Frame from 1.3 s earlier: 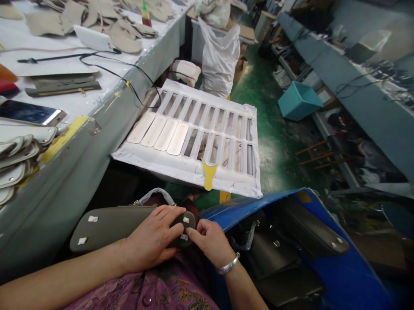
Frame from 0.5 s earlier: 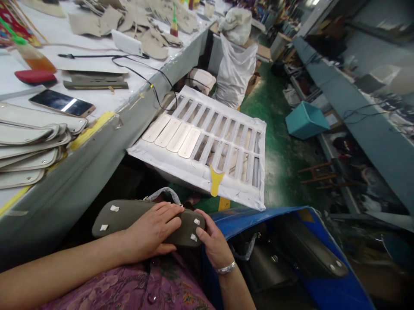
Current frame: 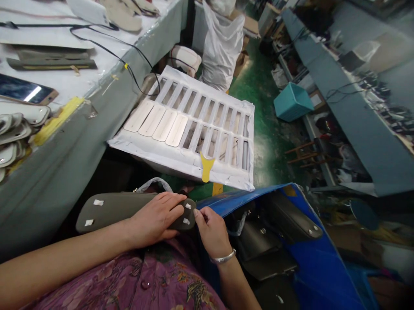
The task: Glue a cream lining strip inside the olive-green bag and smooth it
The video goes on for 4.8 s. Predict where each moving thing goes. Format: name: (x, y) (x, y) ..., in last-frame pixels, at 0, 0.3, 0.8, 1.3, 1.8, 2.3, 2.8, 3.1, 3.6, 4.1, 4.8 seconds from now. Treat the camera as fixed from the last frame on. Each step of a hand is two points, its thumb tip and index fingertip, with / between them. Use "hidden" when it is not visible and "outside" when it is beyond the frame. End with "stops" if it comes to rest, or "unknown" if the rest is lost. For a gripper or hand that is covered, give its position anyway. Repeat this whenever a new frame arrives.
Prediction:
olive-green bag: (136, 212) (134, 213) (137, 211) (152, 213) (133, 217) (128, 214) (129, 211) (126, 215) (119, 219) (122, 214) (115, 213)
left hand: (175, 229)/(184, 214) (174, 229)/(185, 213) (174, 229)/(187, 213) (125, 217)/(126, 201) (78, 208)/(67, 223) (78, 212)/(62, 230) (81, 211)/(63, 229) (78, 214)/(54, 227) (70, 218)/(55, 224) (67, 214)/(60, 220) (66, 212)/(62, 216)
right hand: (196, 211)/(197, 221) (193, 212)/(197, 224) (193, 215)/(198, 224) (189, 210)/(200, 197) (104, 236)/(113, 192) (99, 230)/(110, 193) (102, 227)/(109, 193) (103, 228)/(103, 196) (92, 236)/(82, 221) (90, 229)/(91, 190) (88, 217)/(96, 187)

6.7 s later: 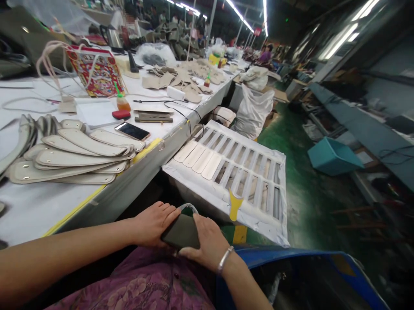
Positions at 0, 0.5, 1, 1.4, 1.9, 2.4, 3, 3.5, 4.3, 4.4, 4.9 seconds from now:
olive-green bag: (184, 234) (183, 227) (184, 228) (183, 230) (185, 228) (185, 228) (190, 228) (190, 230) (188, 227) (188, 227) (184, 229)
left hand: (169, 244)/(182, 212) (208, 265)/(219, 228) (213, 256)/(225, 231) (210, 254)/(222, 234) (212, 251)/(223, 231) (210, 252)/(226, 233) (214, 255)/(228, 236) (212, 251)/(228, 236) (211, 252)/(228, 231) (211, 252)/(227, 232) (204, 262)/(214, 239)
right hand: (186, 247)/(195, 215) (222, 244)/(220, 229) (240, 244)/(231, 248) (226, 245)/(226, 254) (228, 243)/(226, 255) (225, 242)/(224, 252) (240, 252)/(233, 267) (228, 251)/(228, 268) (226, 250)/(229, 251) (227, 248)/(228, 240) (225, 241)/(223, 228)

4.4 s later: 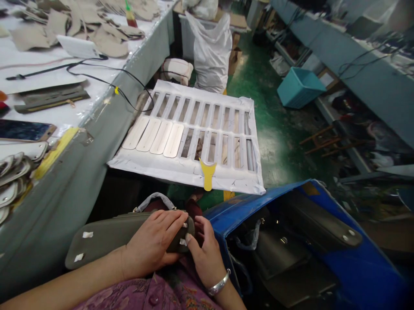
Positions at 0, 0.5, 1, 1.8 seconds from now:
olive-green bag: (129, 236) (126, 240) (117, 244) (116, 241)
left hand: (172, 246)/(186, 218) (160, 268)/(168, 235) (82, 279)/(86, 253) (87, 271)/(103, 218)
right hand: (190, 234)/(194, 221) (185, 228)/(184, 212) (143, 262)/(141, 226) (116, 254)/(115, 219)

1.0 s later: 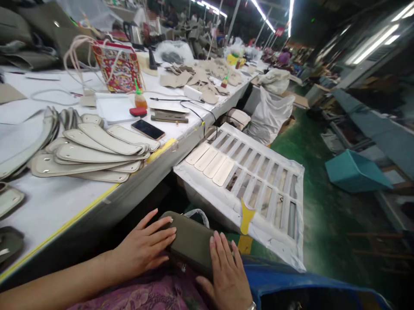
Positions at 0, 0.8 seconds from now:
left hand: (171, 259)/(179, 240) (170, 253)/(188, 217)
right hand: (199, 274)/(210, 240) (183, 252)/(193, 223)

